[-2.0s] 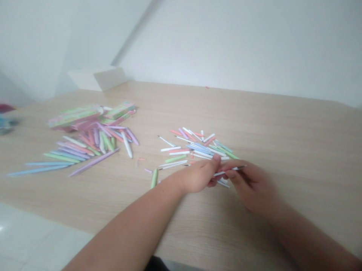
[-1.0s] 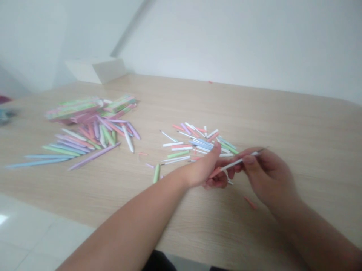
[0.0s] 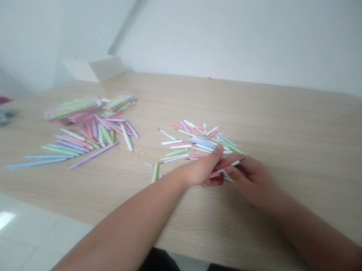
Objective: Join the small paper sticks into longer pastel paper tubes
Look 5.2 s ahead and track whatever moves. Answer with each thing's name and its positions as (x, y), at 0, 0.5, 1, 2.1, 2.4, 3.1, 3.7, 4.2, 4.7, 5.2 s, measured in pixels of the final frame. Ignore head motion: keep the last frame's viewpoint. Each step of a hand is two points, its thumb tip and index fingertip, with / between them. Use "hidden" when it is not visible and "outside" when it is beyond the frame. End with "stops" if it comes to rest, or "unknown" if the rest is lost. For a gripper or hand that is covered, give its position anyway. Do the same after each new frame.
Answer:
thin white stick with dark tip: (233, 164) (231, 158) (232, 158) (240, 144) (248, 148) (255, 159) (256, 171) (256, 172) (257, 172) (251, 166)
left hand: (219, 141)/(217, 172) (216, 140)/(231, 174) (223, 144)/(232, 174) (229, 155)/(236, 158) (232, 163)/(241, 158) (237, 172)/(242, 168) (240, 181)/(246, 178) (240, 183)/(240, 181) (242, 182)/(242, 181) (235, 175)/(237, 175)
right hand: (225, 166)/(220, 169) (226, 155)/(225, 164) (227, 159)/(220, 167) (224, 141)/(222, 139) (202, 136)/(199, 129) (210, 144)/(204, 136) (224, 140)/(216, 134) (215, 139)/(208, 139) (209, 140)/(205, 142) (218, 134)/(220, 135)

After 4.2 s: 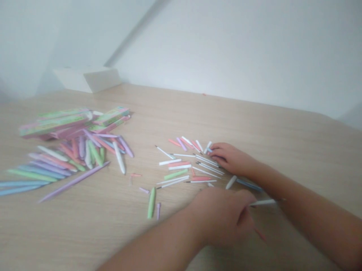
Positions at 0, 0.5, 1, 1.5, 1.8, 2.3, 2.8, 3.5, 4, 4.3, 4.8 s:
thin white stick with dark tip: (265, 202) (266, 203) (259, 195) (242, 188) (237, 186) (237, 187) (237, 188) (237, 196) (241, 192) (239, 192) (229, 196)
left hand: (250, 216)/(247, 212) (252, 215)/(250, 212) (243, 206)/(244, 204) (227, 194)/(230, 196) (226, 192)/(229, 196) (225, 192)/(228, 196) (225, 193)/(227, 198) (235, 196)/(224, 196) (226, 197)/(237, 191) (234, 195)/(232, 195) (221, 183)/(230, 177)
right hand: (215, 158)/(207, 158) (209, 159)/(205, 160) (219, 154)/(220, 155) (256, 181)/(255, 177) (259, 186)/(259, 168) (256, 188)/(256, 170) (254, 188)/(252, 172) (248, 198)/(243, 191) (251, 195)/(246, 188) (249, 194)/(247, 188) (244, 197)/(241, 191)

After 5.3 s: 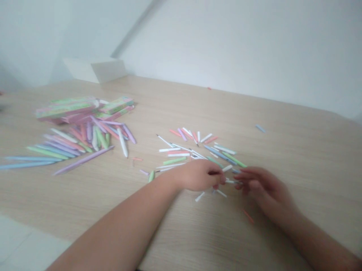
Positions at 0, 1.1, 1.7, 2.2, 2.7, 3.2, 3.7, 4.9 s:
thin white stick with dark tip: (229, 181) (225, 150) (230, 161) (223, 169) (224, 170) (224, 172) (218, 176) hidden
short pink tube: (175, 132) (175, 132) (233, 144) (256, 168) (252, 170) (244, 173) (233, 176) (226, 182)
left hand: (224, 180)/(221, 188) (222, 150)/(226, 157) (224, 161)/(223, 170) (217, 169)/(216, 174) (217, 169)/(217, 174) (215, 172)/(219, 177) (217, 177)/(226, 156) (218, 187)/(234, 162)

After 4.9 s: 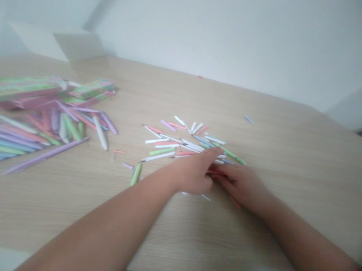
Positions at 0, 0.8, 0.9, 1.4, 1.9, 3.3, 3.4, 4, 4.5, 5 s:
pink pen barrel: hidden (204, 158) (204, 153) (202, 136) (202, 135) (204, 144) (204, 143) (215, 165) (210, 155) (210, 161)
short pink tube: (215, 172) (216, 164) (216, 161) (211, 147) (209, 147) (214, 156) (214, 156) (232, 176) (233, 164) (229, 165)
left hand: (207, 177)/(224, 152) (209, 162)/(209, 162) (211, 158)/(210, 157) (208, 140)/(205, 144) (206, 140)/(204, 130) (209, 143)/(204, 139) (209, 145)/(204, 140) (218, 168)/(223, 169) (215, 157)/(217, 157) (218, 164)/(218, 165)
right hand: (215, 175)/(206, 172) (220, 167)/(213, 166) (222, 167)/(213, 163) (223, 169)/(218, 171) (222, 170)/(216, 172) (223, 172)/(218, 169) (223, 171)/(219, 169) (239, 168)/(227, 163) (232, 170)/(238, 165) (233, 167)/(239, 165)

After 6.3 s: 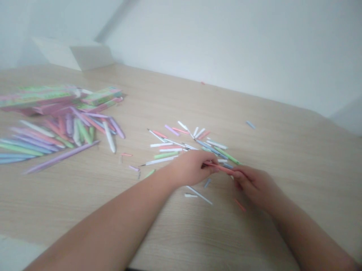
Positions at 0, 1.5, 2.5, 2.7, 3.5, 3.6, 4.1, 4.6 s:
pink pen barrel: (210, 164) (207, 162) (197, 139) (197, 139) (205, 140) (206, 141) (213, 142) (196, 136)
short pink tube: (227, 171) (225, 168) (210, 155) (210, 155) (213, 159) (213, 160) (215, 163) (208, 151)
left hand: (218, 169)/(217, 169) (214, 166)/(213, 166) (198, 134)/(191, 130) (200, 134)/(190, 127) (219, 155)/(227, 145) (220, 156)/(228, 146) (213, 147)/(214, 131) (195, 128)/(185, 124)
right hand: (233, 174)/(229, 178) (231, 170)/(226, 170) (228, 177)/(218, 164) (226, 177)/(219, 163) (217, 183)/(218, 161) (217, 182)/(217, 161) (218, 182)/(214, 166) (218, 185)/(215, 167)

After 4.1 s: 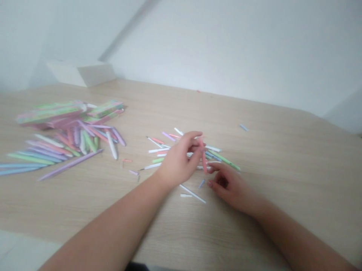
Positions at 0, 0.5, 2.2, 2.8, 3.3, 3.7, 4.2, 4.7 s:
pink pen barrel: (201, 145) (188, 141) (209, 172) (209, 173) (205, 171) hidden hidden hidden
short pink tube: (204, 163) (200, 153) (220, 174) (221, 173) (221, 174) (231, 174) (232, 175) (224, 176)
left hand: (202, 149)/(202, 135) (186, 133)/(178, 130) (210, 172)/(206, 173) (210, 171)/(206, 174) (209, 174)/(205, 173) (201, 168)/(195, 171) (201, 168)/(196, 172) (203, 171)/(197, 175)

